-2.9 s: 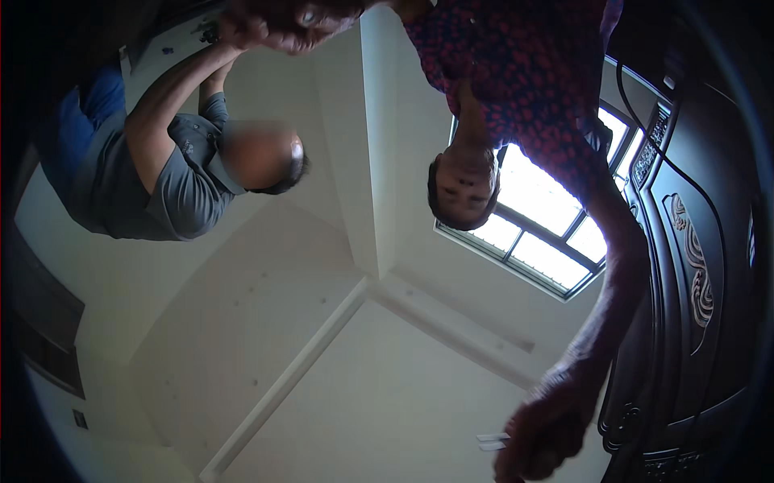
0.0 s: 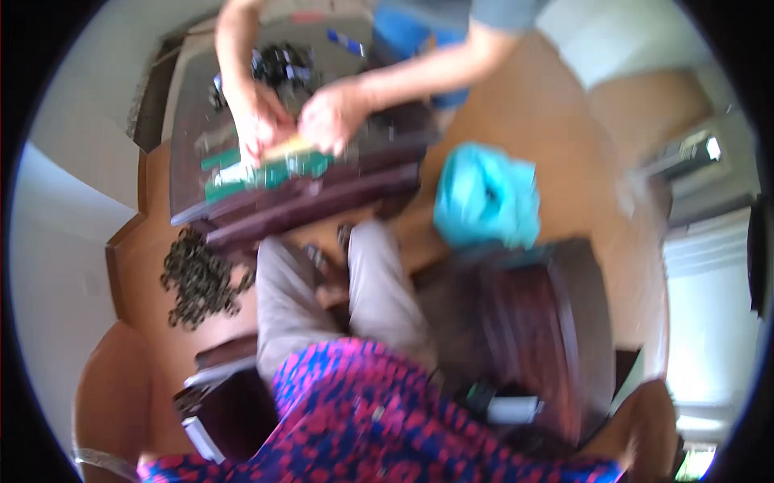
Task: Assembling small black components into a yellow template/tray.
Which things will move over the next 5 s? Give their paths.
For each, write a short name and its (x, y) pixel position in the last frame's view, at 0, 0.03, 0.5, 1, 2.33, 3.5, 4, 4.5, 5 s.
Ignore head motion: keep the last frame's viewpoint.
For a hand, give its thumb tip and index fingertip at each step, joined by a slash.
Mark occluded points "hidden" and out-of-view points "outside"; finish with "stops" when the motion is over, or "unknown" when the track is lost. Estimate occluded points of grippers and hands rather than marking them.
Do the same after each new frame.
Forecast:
right hand: (496, 384)/(494, 360) (539, 357)/(537, 333) (584, 365)/(580, 344) (612, 276)/(606, 254) (575, 148)/(579, 148) (602, 187)/(598, 184) (586, 207)/(584, 202) (598, 220)/(596, 209) (601, 221)/(598, 211)

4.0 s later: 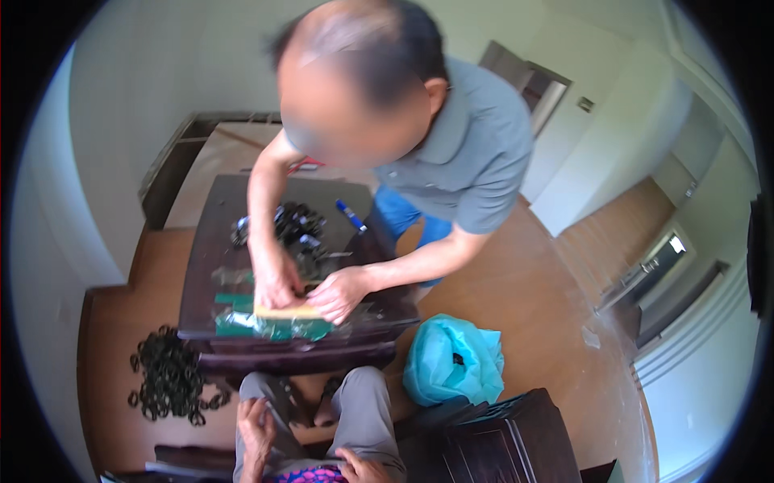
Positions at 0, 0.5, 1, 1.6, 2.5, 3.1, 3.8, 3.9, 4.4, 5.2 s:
left hand: (264, 413)/(265, 402) (326, 455)/(324, 451) (348, 459)/(345, 454) (349, 454)/(346, 444) (344, 453)/(337, 438) (347, 454)/(339, 439) stops
right hand: (341, 462)/(340, 451) (394, 476)/(389, 459) (408, 476)/(403, 459) (415, 460)/(411, 444) (413, 460)/(408, 448) (414, 461)/(410, 451) stops

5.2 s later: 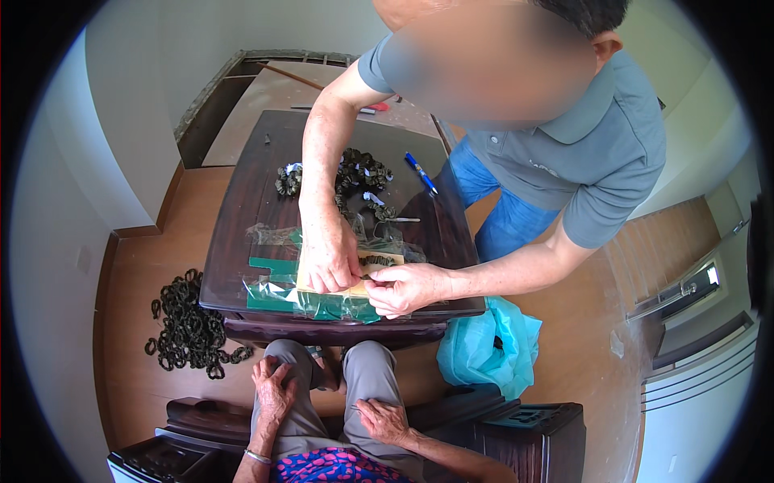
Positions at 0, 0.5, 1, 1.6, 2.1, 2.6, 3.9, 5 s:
left hand: (294, 385)/(290, 368) (295, 385)/(290, 368) (295, 385)/(291, 368) (297, 386)/(292, 369) (302, 391)/(293, 369) (308, 396)/(295, 364) (308, 391)/(296, 364) (363, 310)/(367, 293)
right hand: (359, 415)/(358, 403) (360, 414)/(359, 402) (361, 414)/(360, 403) (363, 415)/(361, 404) (373, 411)/(369, 392) (377, 427)/(375, 412) (383, 412)/(381, 399) (397, 307)/(394, 294)

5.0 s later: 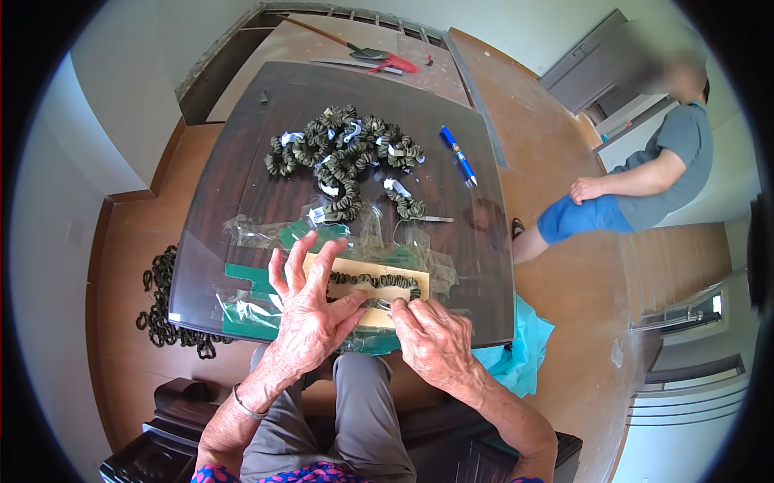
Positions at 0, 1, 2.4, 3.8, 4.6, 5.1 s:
dark olive scrunchie: (374, 290) (393, 294) (139, 294) hidden hidden hidden
dark olive scrunchie with white strip: (339, 206) (339, 206) (339, 206) (401, 352) (358, 264) (287, 281)
small metal thread snips: (383, 305) (403, 269) (379, 183) hidden hidden hidden
left hand: (357, 317)/(363, 298) (367, 284)/(370, 283) (159, 300)/(148, 288) (389, 343)/(394, 335) (331, 257)/(342, 247) (254, 279)/(268, 272)
right hand: (400, 319)/(397, 305) (404, 280)/(401, 270) (362, 189)/(381, 206) (433, 347)/(430, 334) (374, 265)/(376, 254) (311, 292)/(313, 288)

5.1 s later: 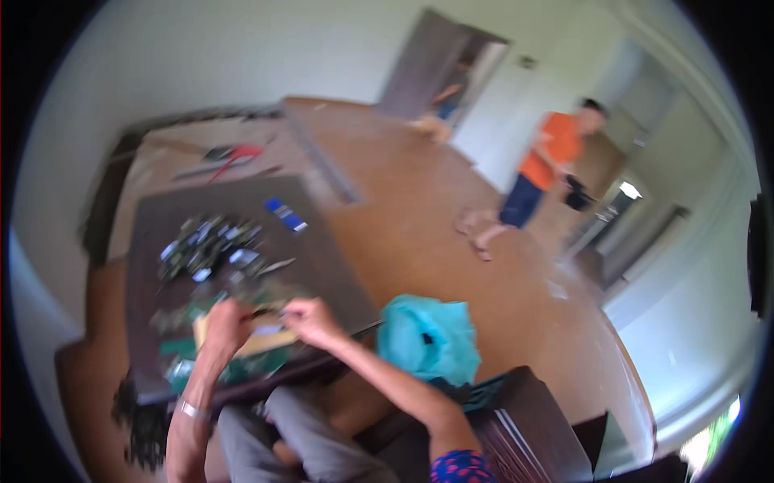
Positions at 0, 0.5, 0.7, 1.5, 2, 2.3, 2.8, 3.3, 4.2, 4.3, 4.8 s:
dark olive scrunchie with white strip: (267, 320) (290, 331) (288, 333) (286, 345) (297, 349) (300, 354) (301, 357) (309, 350) (316, 354) (320, 356) (330, 359)
small metal thread snips: hidden (327, 321) (325, 320) (334, 320) (313, 368) (323, 385) (320, 388) (367, 414) (378, 388) (363, 383) (350, 390)
left hand: (248, 320)/(255, 314) (252, 337)/(267, 320) (252, 339)/(266, 320) (253, 363)/(259, 349) (261, 366)/(267, 352) (267, 373)/(260, 342) (292, 378)/(235, 340) (295, 355)/(292, 336) (307, 388)/(303, 385) (312, 389)/(307, 386) (321, 395)/(313, 387)
right hand: (287, 316)/(286, 315) (318, 330)/(316, 323) (320, 331)/(322, 329) (327, 333)/(328, 325) (307, 371)/(303, 363) (318, 384)/(313, 379) (344, 395)/(327, 383) (372, 404)/(354, 395) (377, 376)/(367, 367) (361, 375)/(350, 364) (348, 378)/(342, 366)

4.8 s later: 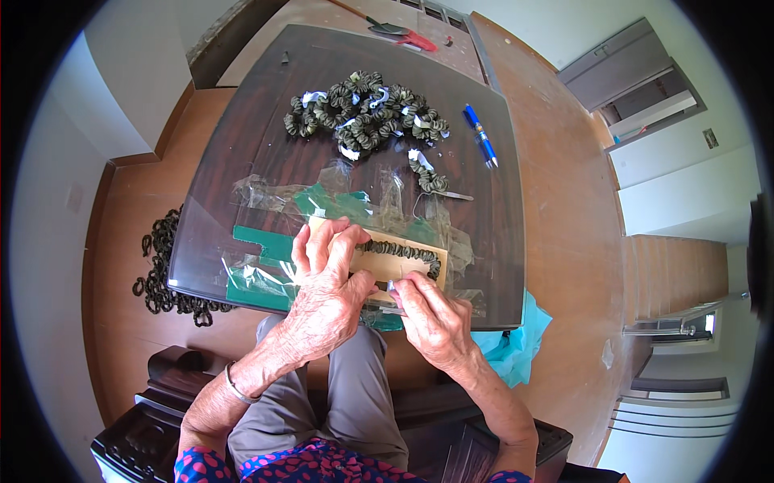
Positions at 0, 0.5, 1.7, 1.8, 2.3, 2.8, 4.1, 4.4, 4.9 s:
dark olive scrunchie with white strip: (394, 264) (392, 266) (401, 271) (402, 271) (400, 269) (390, 270) (394, 285) (395, 289) (394, 295)
small metal thread snips: (393, 310) (398, 320) (407, 324) (404, 320) (403, 319) (414, 322) (439, 314) (422, 308) (420, 324)
left hand: (362, 298)/(360, 286) (362, 299)/(369, 275) (374, 310)/(378, 285) (376, 306)/(384, 290) (376, 309)/(390, 299) (392, 340)/(399, 317) (408, 320)/(428, 314) (413, 326)/(432, 323) (414, 334)/(430, 343)
right hand: (399, 297)/(402, 283) (405, 303)/(402, 286) (415, 314)/(409, 293) (412, 311)/(406, 291) (415, 308)/(410, 292) (416, 309)/(411, 293) (446, 323)/(442, 308) (448, 318)/(435, 299) (440, 331)/(429, 316)

